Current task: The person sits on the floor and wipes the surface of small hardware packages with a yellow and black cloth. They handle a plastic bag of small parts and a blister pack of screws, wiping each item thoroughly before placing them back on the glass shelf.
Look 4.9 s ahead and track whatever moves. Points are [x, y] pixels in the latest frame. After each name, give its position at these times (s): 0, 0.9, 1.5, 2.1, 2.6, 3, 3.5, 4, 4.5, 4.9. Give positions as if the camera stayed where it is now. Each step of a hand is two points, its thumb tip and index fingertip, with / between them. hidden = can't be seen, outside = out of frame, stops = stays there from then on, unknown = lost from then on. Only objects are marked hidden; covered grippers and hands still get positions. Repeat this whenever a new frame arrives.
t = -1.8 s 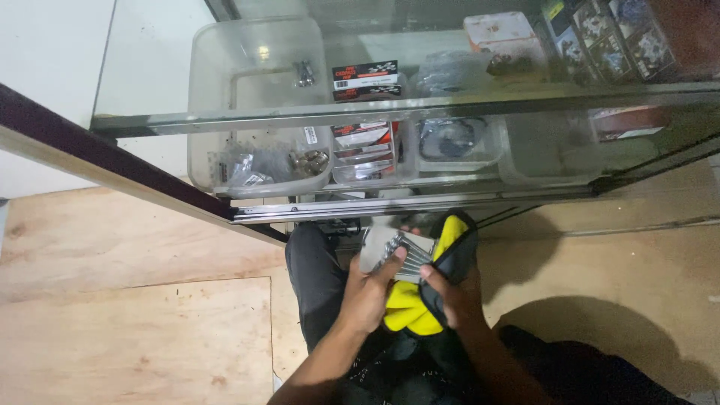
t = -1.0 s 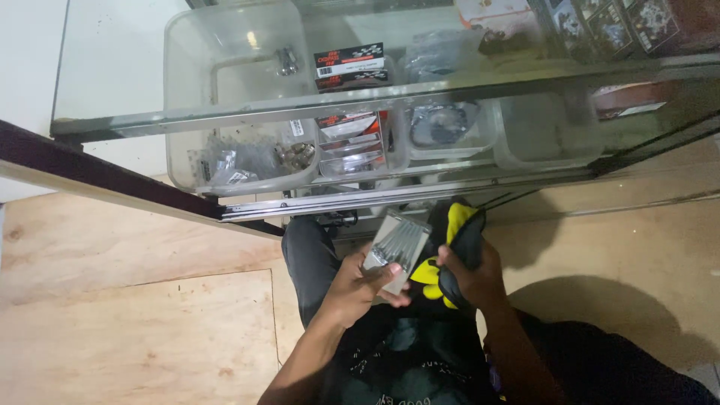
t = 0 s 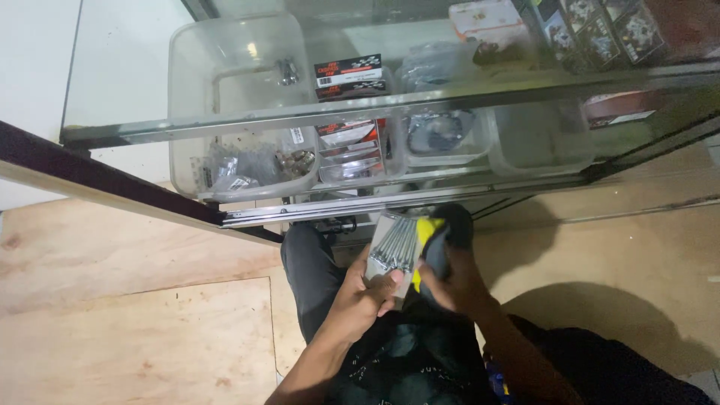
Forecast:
blister pack of long screws: [394, 250] [398, 250] [404, 260] [416, 276] [408, 281] [385, 253] [397, 275] stops
yellow and black cloth: [432, 252] [419, 278] [452, 242] [447, 272] [441, 270] [425, 287] [437, 282] [434, 291] [444, 271] [427, 283]
left hand: [401, 277]/[404, 248] [402, 284]/[404, 251] [403, 287]/[405, 250] [426, 328]/[427, 283] [407, 291]/[423, 265] [383, 254]/[393, 257] [394, 259]/[407, 258] [388, 253]/[403, 255] [380, 251]/[393, 261] [387, 249]/[394, 265]
right hand: [420, 279]/[421, 268] [432, 282]/[419, 296] [436, 261]/[441, 252] [432, 283]/[438, 266] [426, 281]/[429, 273] [431, 311]/[423, 292] [439, 306]/[452, 298] [444, 316]/[437, 300] [445, 295]/[438, 275] [438, 305]/[428, 298]

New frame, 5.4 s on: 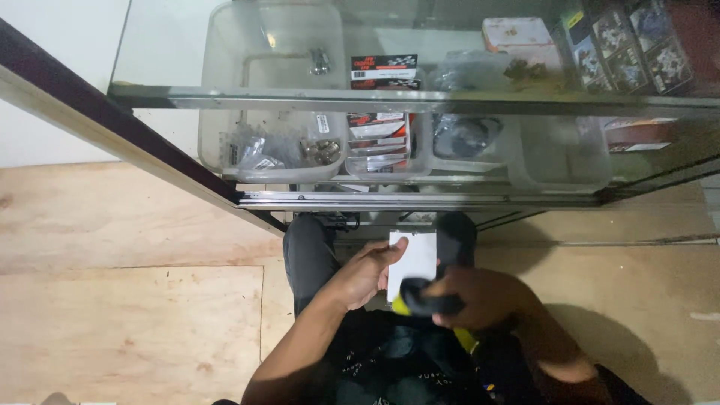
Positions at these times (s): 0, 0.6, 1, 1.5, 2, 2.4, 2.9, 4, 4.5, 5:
blister pack of long screws: [412, 268] [416, 282] [418, 276] [418, 284] [419, 287] [420, 289] [418, 288] [409, 257] [404, 262] [394, 258]
yellow and black cloth: [425, 300] [432, 275] [416, 303] [431, 276] [435, 266] [444, 279] [455, 281] [440, 288] [422, 275] [416, 286]
left hand: [403, 241]/[412, 259] [384, 231]/[398, 275] [381, 226]/[410, 267] [372, 229]/[399, 275] [381, 242]/[429, 268] [384, 247]/[428, 264] [391, 254]/[425, 273] [417, 265]/[415, 248] [418, 268]/[421, 251] [407, 260]/[402, 249]
right hand: [439, 320]/[439, 314] [443, 313]/[426, 286] [437, 329]/[423, 308] [443, 308]/[431, 287] [446, 292]/[435, 278] [444, 296]/[438, 287] [454, 297]/[451, 289] [430, 301]/[430, 276] [410, 307]/[423, 265] [404, 305]/[413, 267]

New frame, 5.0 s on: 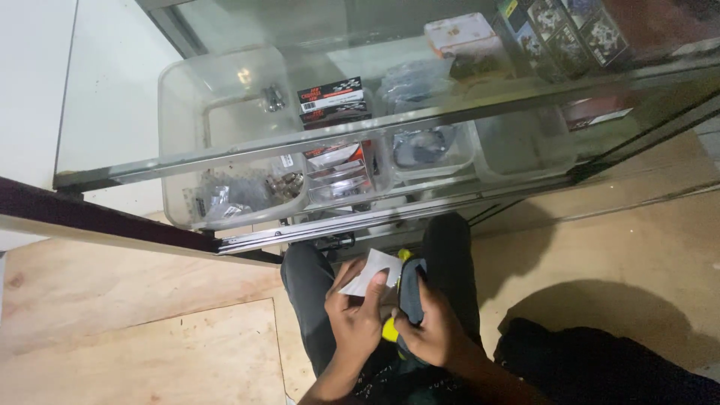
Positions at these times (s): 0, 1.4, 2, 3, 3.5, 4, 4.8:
blister pack of long screws: [374, 276] [396, 272] [387, 264] [393, 265] [394, 270] [390, 274] [401, 267]
yellow and black cloth: [408, 296] [406, 360] [414, 289] [401, 303] [422, 267] [413, 279] [395, 303]
left hand: [385, 276]/[380, 264] [380, 308]/[396, 284] [357, 274]/[384, 256] [362, 276]/[388, 262] [372, 282]/[388, 266] [369, 276]/[392, 268] [341, 273]/[388, 281]
right hand: [399, 317]/[403, 277] [412, 295]/[406, 295] [411, 315]/[411, 296] [407, 329]/[407, 297] [415, 306]/[420, 269] [412, 305]/[410, 269] [398, 336]/[391, 290]

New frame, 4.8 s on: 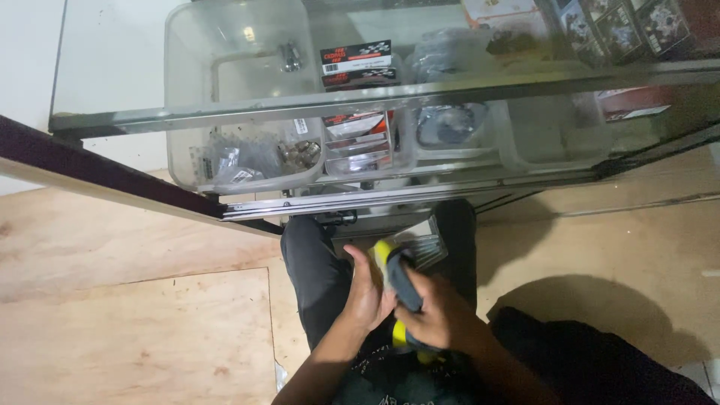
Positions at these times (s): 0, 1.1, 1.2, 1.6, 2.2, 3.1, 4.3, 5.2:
blister pack of long screws: [411, 247] [397, 240] [395, 244] [392, 248] [401, 252] stops
yellow and black cloth: [402, 283] [402, 287] [424, 261] [413, 268] [432, 288] stops
left hand: [348, 249]/[396, 261] [371, 245]/[390, 235] [374, 247]/[391, 235] [406, 265]/[404, 232] [408, 267]/[411, 239] [406, 266]/[406, 236] [405, 267]/[405, 238] [401, 263]/[398, 234]
right hand: [402, 317]/[399, 271] [408, 311]/[405, 282] [418, 299]/[416, 263] [412, 292]/[418, 254] [427, 283]/[425, 243] [420, 291]/[414, 257] [422, 286]/[416, 272] [423, 290]/[417, 279]

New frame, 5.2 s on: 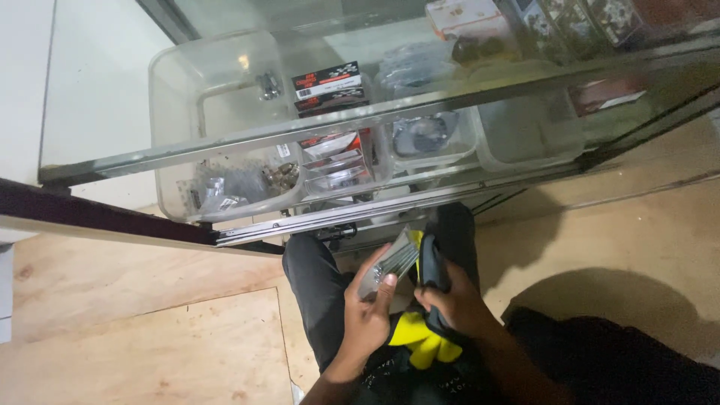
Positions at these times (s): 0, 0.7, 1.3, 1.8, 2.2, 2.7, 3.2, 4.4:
blister pack of long screws: [390, 262] [381, 255] [381, 251] [381, 254] [381, 256] stops
yellow and black cloth: [430, 297] [419, 285] [401, 289] [418, 267] [420, 275] [408, 282] [412, 281] [433, 277]
left hand: [392, 275]/[388, 246] [378, 270]/[376, 251] [375, 265]/[380, 239] [366, 260]/[382, 239] [385, 265]/[389, 239] [398, 279]/[393, 243] stops
right hand: [423, 299]/[416, 288] [422, 312]/[419, 294] [406, 310]/[402, 276] [413, 297]/[413, 269] [419, 289]/[412, 257] [411, 305]/[407, 272] [416, 303]/[407, 261] [427, 297]/[427, 253]

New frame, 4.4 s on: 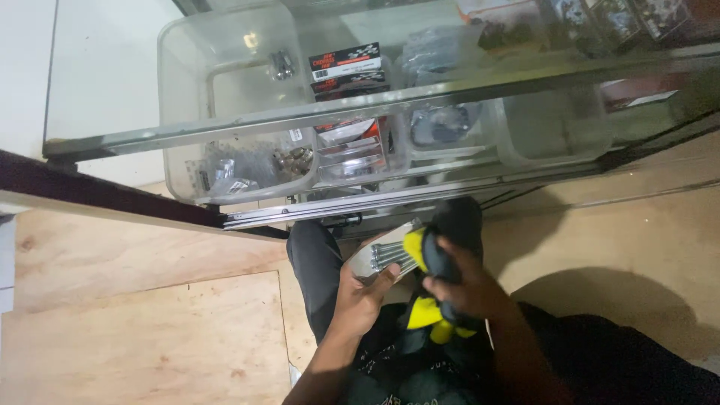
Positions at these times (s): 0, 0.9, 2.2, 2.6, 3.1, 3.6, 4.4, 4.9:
yellow and black cloth: [434, 272] [417, 273] [407, 279] [409, 278] [432, 270] [439, 267] [431, 268] [415, 283]
left hand: [399, 271]/[395, 241] [399, 270]/[395, 237] [395, 285]/[396, 240] [396, 283]/[396, 240] [396, 286]/[396, 240] [400, 271]/[397, 244] [409, 278]/[403, 246] [408, 282]/[402, 245]
right hand: [428, 292]/[429, 248] [417, 295]/[413, 255] [408, 295]/[411, 259] [410, 296]/[415, 268] [432, 286]/[425, 257] [429, 279]/[435, 250] [425, 287]/[431, 261] [416, 297]/[410, 274]

